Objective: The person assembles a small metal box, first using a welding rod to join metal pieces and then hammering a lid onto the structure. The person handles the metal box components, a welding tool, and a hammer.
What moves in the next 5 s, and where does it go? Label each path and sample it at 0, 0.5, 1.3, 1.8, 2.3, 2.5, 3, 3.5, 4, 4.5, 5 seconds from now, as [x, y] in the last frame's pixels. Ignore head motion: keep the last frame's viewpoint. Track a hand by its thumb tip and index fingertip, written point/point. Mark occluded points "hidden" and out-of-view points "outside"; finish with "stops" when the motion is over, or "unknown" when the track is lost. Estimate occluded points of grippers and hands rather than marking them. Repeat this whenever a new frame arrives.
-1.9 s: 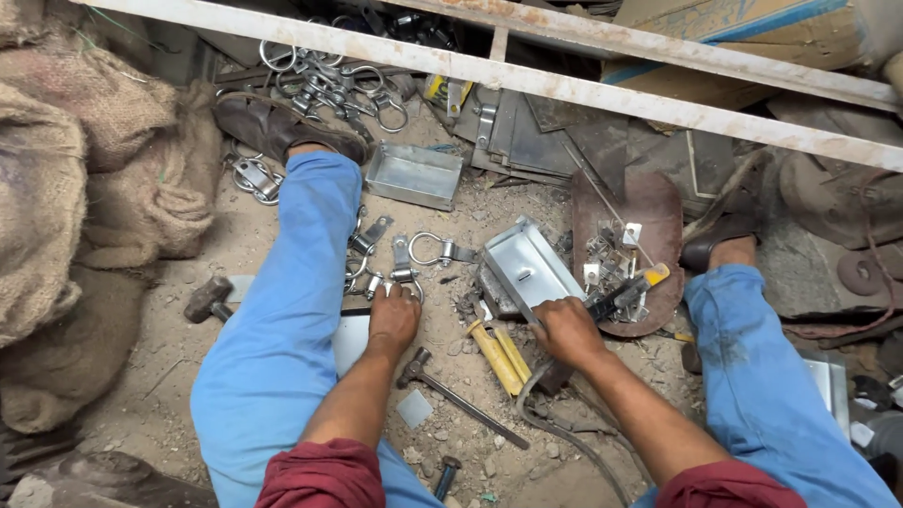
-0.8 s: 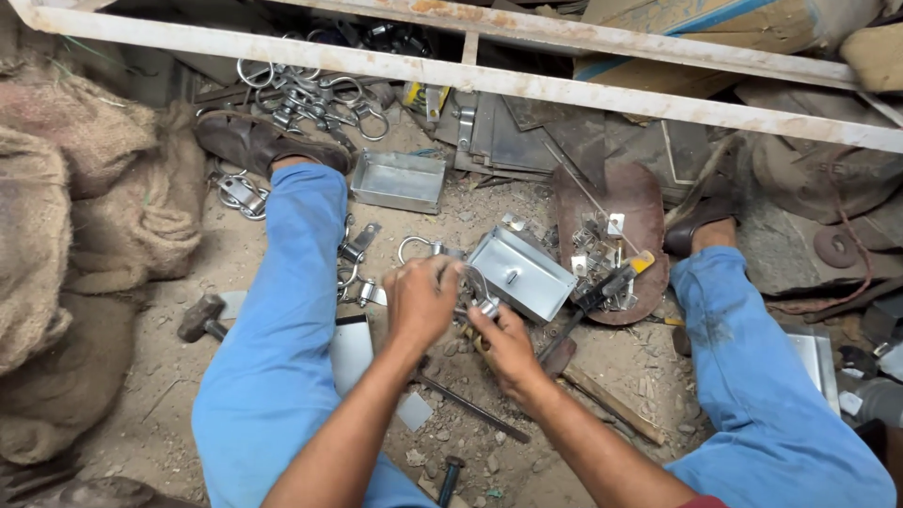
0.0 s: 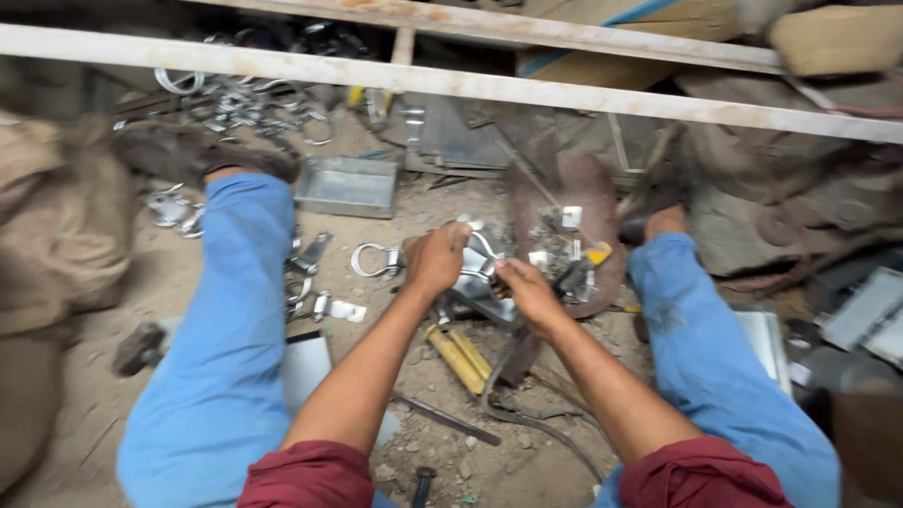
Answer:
open galvanized metal box: [483, 282] [505, 279] [506, 282] [501, 277] [502, 279] [498, 281] [481, 263] stops
steel ring latch with tab: [484, 262] [488, 261] [497, 259] [498, 260] [500, 263] [496, 263] [488, 250] [492, 248] [484, 245] [489, 244] [492, 247]
wooden-handled hammer: [545, 373] [545, 373] [578, 382] [571, 301] [656, 233] [744, 313] [550, 270] [528, 300] [546, 301] [525, 302] [526, 274]
left hand: [468, 227]/[465, 238] [479, 222]/[474, 228] [488, 227]/[481, 233] [490, 229]/[481, 228] [490, 229]/[481, 231] [488, 230]/[481, 229] [470, 224]/[472, 230] [481, 213]/[477, 225] [474, 213]/[469, 215] [481, 210]/[473, 216] [485, 214]/[479, 219]
right hand: [500, 264]/[491, 272] [580, 351]/[584, 360] [605, 394]/[616, 397] [586, 331]/[592, 349] [663, 295]/[645, 308] [624, 281]/[614, 281] [572, 301]/[583, 322] [549, 321]/[555, 346] [565, 326]/[569, 349] [552, 328]/[557, 340] [573, 300]/[581, 323]

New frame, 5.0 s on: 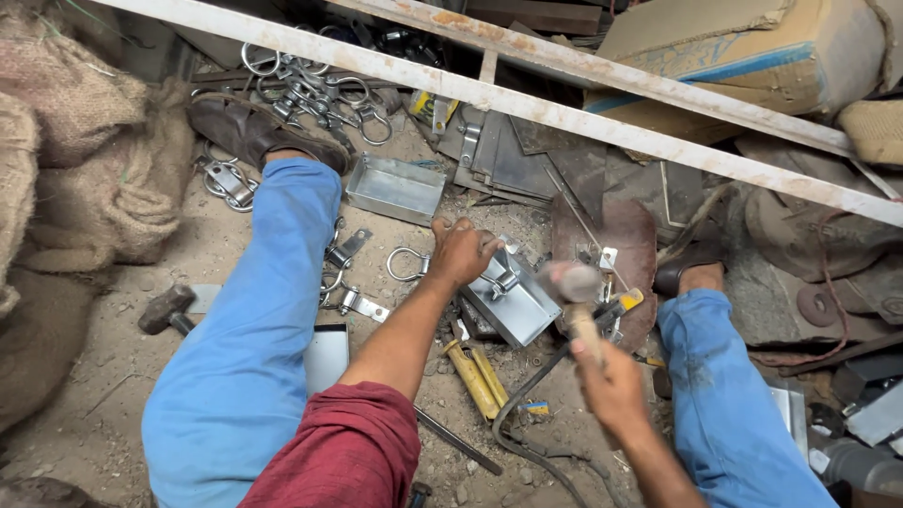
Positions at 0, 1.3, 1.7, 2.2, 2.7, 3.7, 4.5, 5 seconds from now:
open galvanized metal box: [514, 299] [509, 303] [507, 305] [511, 305] [494, 290] [511, 312] [502, 315] [502, 300]
steel ring latch with tab: [502, 278] [502, 286] [496, 289] [495, 288] [499, 291] [507, 296] [500, 300] [504, 308]
wooden-handled hammer: [581, 316] [557, 305] [529, 305] [533, 297] [594, 380] [569, 427] [567, 427] [565, 434]
left hand: [501, 245]/[493, 249] [499, 259]/[490, 259] [501, 262]/[489, 265] [490, 264]/[480, 266] [539, 318]/[525, 314] [496, 282]/[506, 272] [499, 260]/[501, 267] [528, 351]/[504, 334]
right hand: [579, 343]/[582, 367] [545, 331]/[548, 345] [535, 330]/[542, 337] [527, 321]/[539, 339] [597, 413]/[597, 435] [562, 413]/[585, 396] [557, 396]/[563, 385] [555, 397]/[561, 387]

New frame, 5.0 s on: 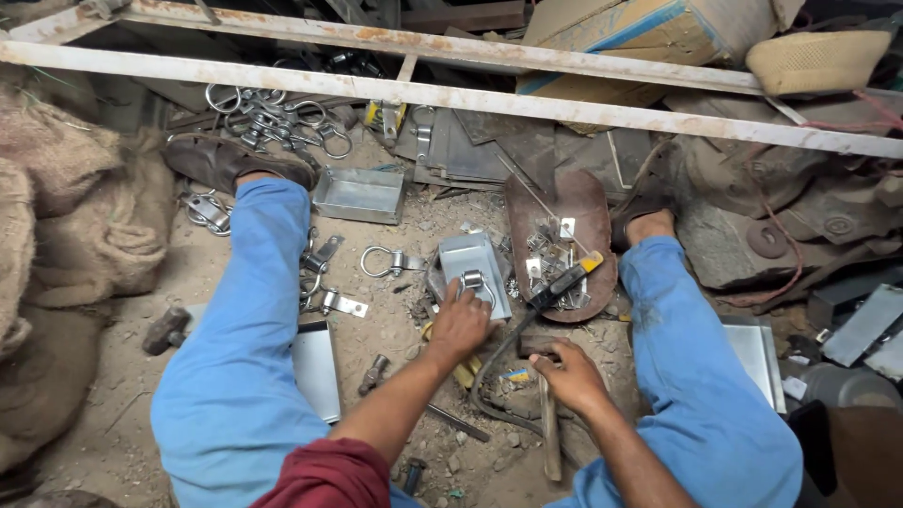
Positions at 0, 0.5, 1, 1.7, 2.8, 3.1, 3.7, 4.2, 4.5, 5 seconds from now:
open galvanized metal box: [473, 277] [444, 279] [448, 279] [456, 265] [457, 264] [455, 265] [451, 266] [449, 267] [453, 264] [449, 259]
steel ring latch with tab: [476, 284] [471, 272] [470, 264] [483, 257] [484, 259] [483, 260] [479, 258] [478, 260] [480, 257] hidden
yellow and black welding holder with rod: [571, 277] [580, 281] [594, 282] [587, 406] [580, 430] [586, 431] [584, 425] [597, 428] [599, 423] [590, 426]
left hand: [503, 319]/[481, 308] [386, 263]/[412, 270] [393, 270]/[418, 278] [423, 238]/[442, 256] [420, 234]/[423, 250] stops
right hand: [535, 358]/[543, 349] [586, 264]/[592, 276] [589, 265]/[584, 269] [552, 429]/[598, 392] [547, 442]/[593, 399] [554, 449]/[599, 402] [560, 448]/[610, 400] [569, 454]/[608, 402] [567, 448]/[609, 406] [561, 447]/[603, 410]

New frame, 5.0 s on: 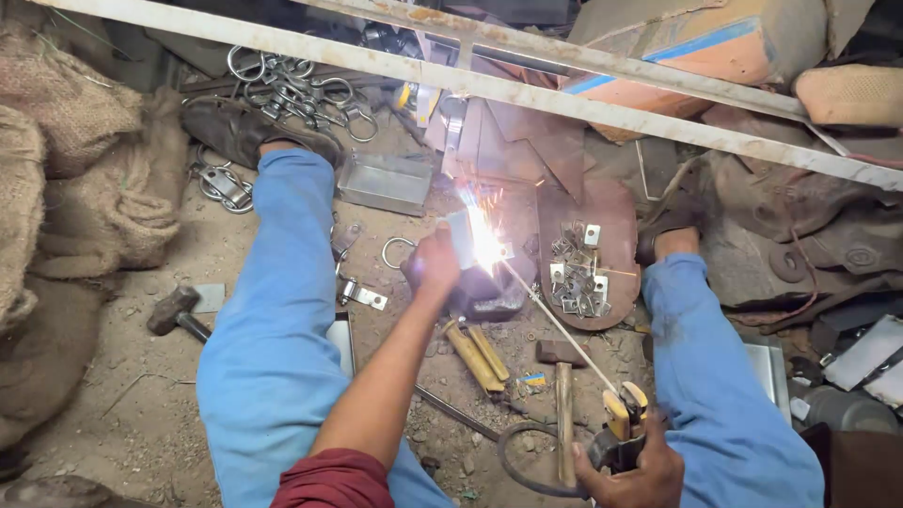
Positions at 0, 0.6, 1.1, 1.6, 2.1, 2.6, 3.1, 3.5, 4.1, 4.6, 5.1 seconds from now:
open galvanized metal box: [467, 251] [471, 254] [474, 256] [473, 257] [473, 257] [469, 256] [471, 255] [465, 255] [465, 257] [470, 265] [522, 287]
steel ring latch with tab: hidden hidden [503, 253] [502, 253] [501, 254] [500, 254] [500, 253] [500, 256] [499, 259] [498, 262] [559, 260]
yellow and black welding holder with rod: [624, 428] [626, 438] [633, 440] [622, 441] [623, 439] [640, 441] [630, 446] [621, 445] [622, 440] [681, 424] [686, 404]
left hand: [441, 225]/[443, 244] [451, 251]/[445, 233] [443, 226]/[444, 243] [454, 250]/[443, 239] [456, 254]/[444, 231] [441, 226]/[443, 245] [443, 226]/[442, 245] [443, 229]/[441, 249] [451, 240]/[438, 237] [442, 230]/[464, 237] [456, 248]/[483, 253]
right hand: [579, 447]/[624, 413] [580, 458]/[625, 426] [584, 461]/[629, 419] [575, 463]/[615, 423] [579, 459]/[622, 423] [586, 463]/[631, 421] [582, 467]/[629, 419] [577, 463]/[626, 422] [580, 464]/[626, 416] [620, 430]/[669, 412] [625, 410]/[676, 396]

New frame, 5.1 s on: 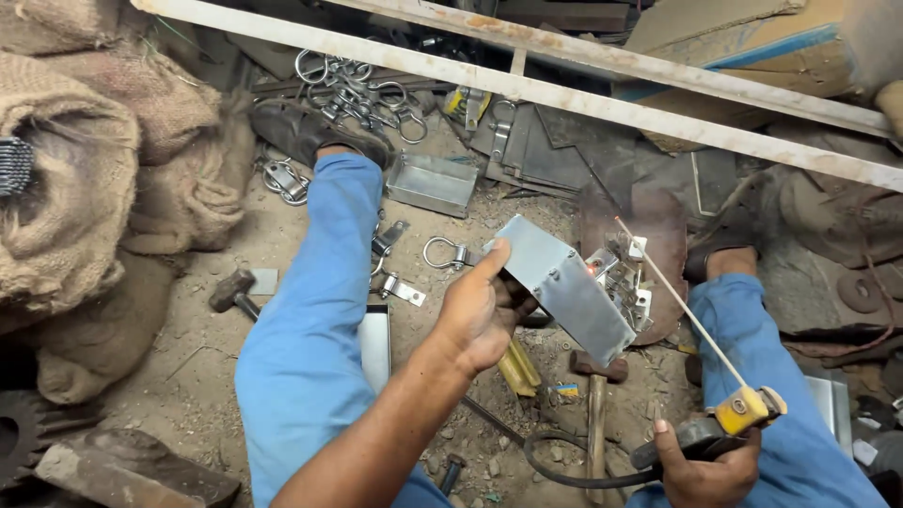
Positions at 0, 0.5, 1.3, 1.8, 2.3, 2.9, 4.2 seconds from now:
open galvanized metal box: [562, 288] [559, 284] [525, 275] [535, 287] [533, 289] [525, 279] [520, 284]
steel ring latch with tab: [601, 262] [605, 258] [572, 285] [562, 294] [559, 296] [557, 282] hidden
yellow and black welding holder with rod: [729, 422] [726, 415] [723, 427] [723, 425] [719, 429] [669, 453] [658, 456]
left hand: [498, 245]/[525, 251] [511, 252]/[545, 270] [529, 319]/[517, 318] [523, 352]/[517, 327] [522, 348]/[515, 322] [519, 322]/[518, 312] [517, 320]/[514, 308]
right hand: [662, 422]/[719, 413] [660, 417]/[715, 406] [658, 430]/[707, 417] [655, 431]/[699, 418] [652, 434]/[694, 424] [617, 466]/[666, 436] [609, 468]/[654, 444]

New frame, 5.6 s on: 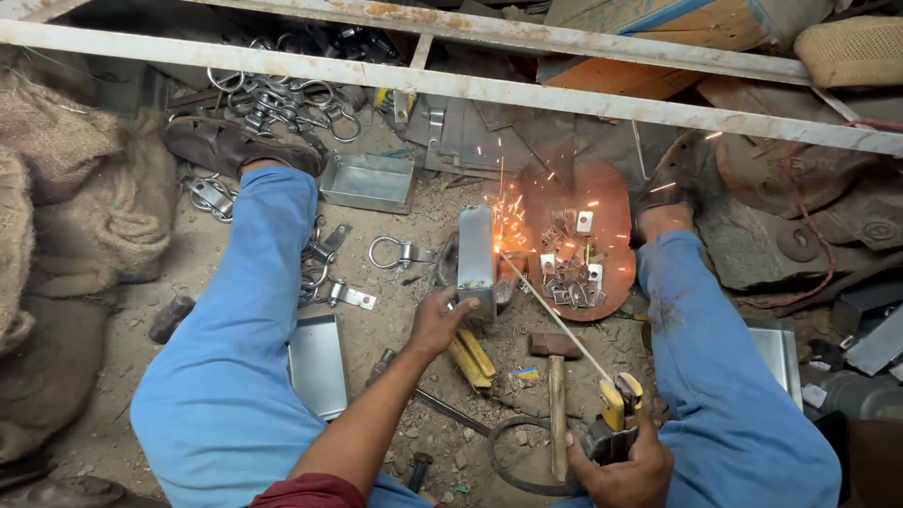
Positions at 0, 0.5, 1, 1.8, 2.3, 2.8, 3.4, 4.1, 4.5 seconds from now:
open galvanized metal box: [476, 261] [473, 261] [475, 257] [470, 266] [471, 259] [460, 276] stops
yellow and black welding holder with rod: [618, 418] [618, 417] [637, 418] [616, 415] [660, 426] [620, 414] [600, 416] [628, 416] [610, 413]
left hand: [473, 304]/[472, 292] [470, 304]/[469, 295] [473, 298]/[472, 286] [467, 301]/[467, 287] [466, 274]/[473, 277] [412, 275]/[430, 268] [417, 274]/[438, 275] stops
right hand: [570, 436]/[622, 406] [571, 437]/[613, 409] [580, 434]/[638, 390] [569, 439]/[607, 418] [600, 440]/[641, 417] [572, 438]/[614, 401] [554, 438]/[595, 411] [569, 439]/[615, 401] [563, 436]/[608, 400]

